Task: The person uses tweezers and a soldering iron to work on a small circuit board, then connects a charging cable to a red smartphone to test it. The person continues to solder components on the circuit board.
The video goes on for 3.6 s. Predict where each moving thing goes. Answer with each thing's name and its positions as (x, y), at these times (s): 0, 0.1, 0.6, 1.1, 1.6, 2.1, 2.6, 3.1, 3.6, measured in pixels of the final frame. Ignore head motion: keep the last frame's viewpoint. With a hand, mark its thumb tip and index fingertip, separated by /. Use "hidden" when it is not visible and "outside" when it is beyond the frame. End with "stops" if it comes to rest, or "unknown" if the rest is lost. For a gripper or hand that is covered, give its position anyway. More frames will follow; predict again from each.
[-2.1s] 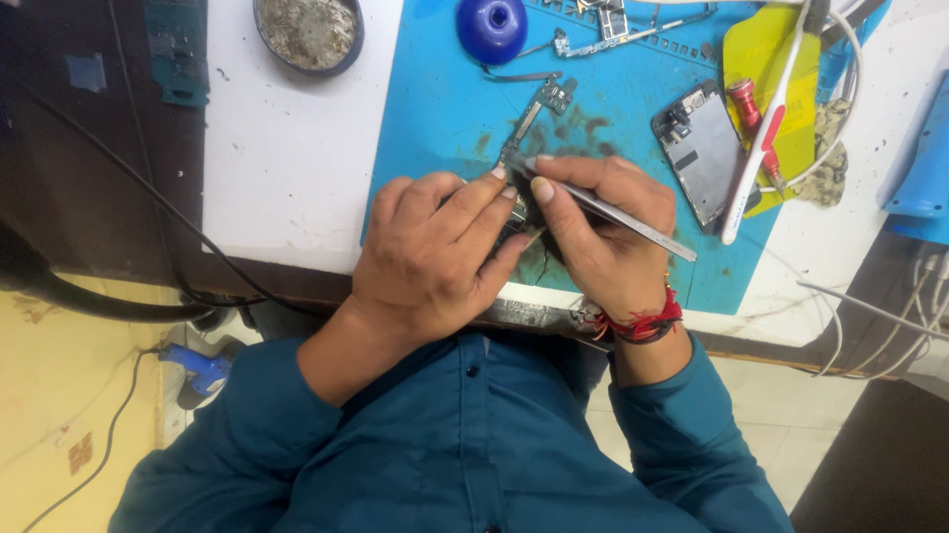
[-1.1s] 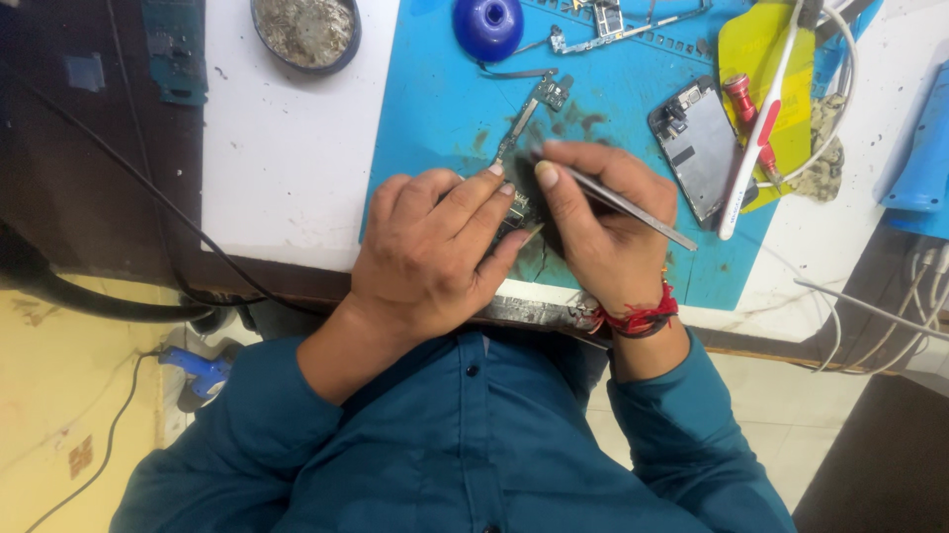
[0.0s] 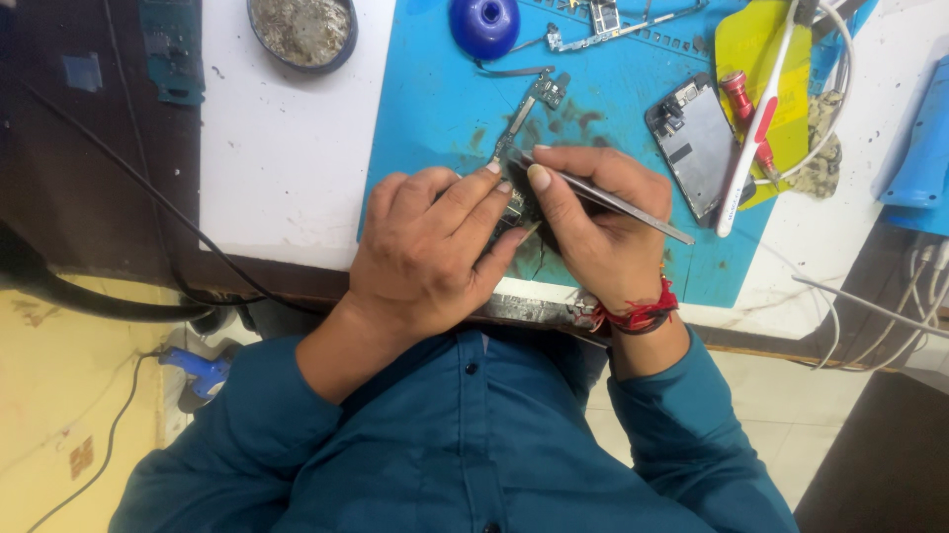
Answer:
metal tweezers: (605, 198) (608, 192) (605, 187) (606, 185) (607, 185) (605, 190) (606, 188) (607, 187) (628, 186)
right hand: (541, 169)/(547, 144) (541, 169)/(547, 144) (541, 165)/(548, 139) (544, 163)/(549, 137) (547, 161)/(551, 136) (545, 163)/(552, 141) (543, 164)/(547, 140) (544, 161)/(548, 137) (565, 162)/(585, 155)

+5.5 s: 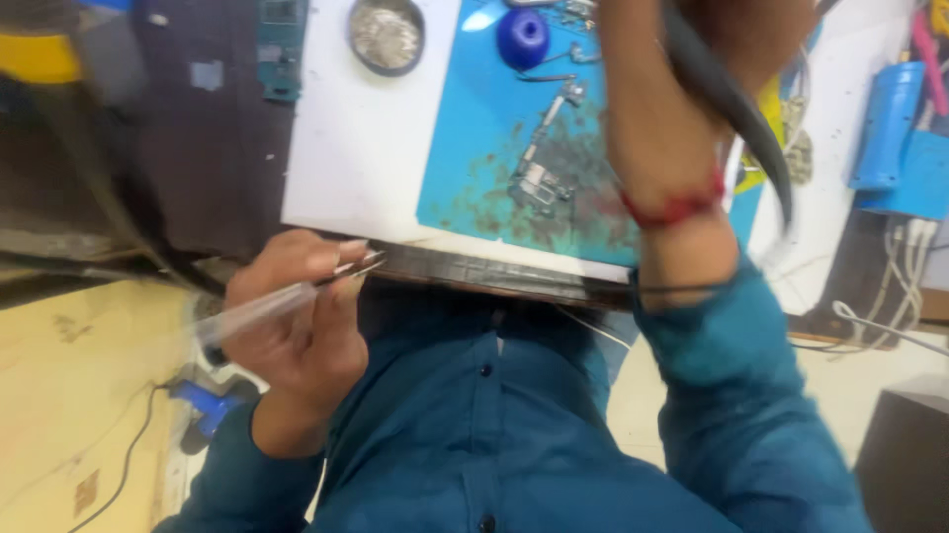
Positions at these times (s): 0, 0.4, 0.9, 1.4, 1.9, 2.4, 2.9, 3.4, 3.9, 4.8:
metal tweezers: (282, 299) (404, 149) (420, 163) (427, 162) (475, 182) stops
black soldering iron: (704, 71) (670, 240) (581, 208) (611, 225) (618, 261) stops
left hand: (351, 275)/(316, 252) (485, 153)/(471, 133) (486, 153)/(470, 149) (495, 157)/(482, 153) (530, 177)/(513, 173) stops
right hand: outside (660, 217)/(664, 207) (545, 226)/(565, 189) (594, 238)/(616, 194) (582, 236)/(599, 226) stops

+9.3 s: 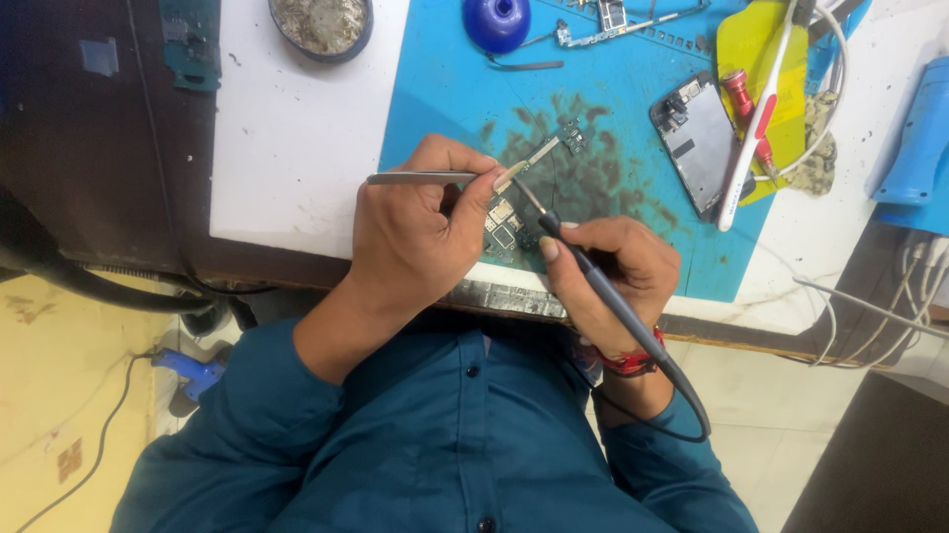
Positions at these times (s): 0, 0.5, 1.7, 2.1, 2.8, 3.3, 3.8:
metal tweezers: (436, 178) (437, 178) (436, 180) (436, 181) (415, 169) (361, 152) (354, 158)
black soldering iron: (589, 269) (590, 267) (586, 270) (589, 269) (619, 259) (587, 187) (541, 253)
small L-shaped circuit board: (516, 175) (516, 175) (516, 175) (516, 175) (516, 175) (501, 152) (502, 151)
left hand: (495, 169)/(482, 168) (496, 167)/(480, 168) (496, 172)/(482, 171) (494, 173)/(481, 172) (482, 164)/(469, 163) (436, 139)/(411, 130) (433, 142)/(400, 125)
right hand: (553, 240)/(569, 231) (554, 239)/(569, 230) (549, 239)/(567, 229) (554, 237)/(572, 229) (576, 223)/(582, 198) (561, 157)/(576, 127) (517, 248)/(516, 211)

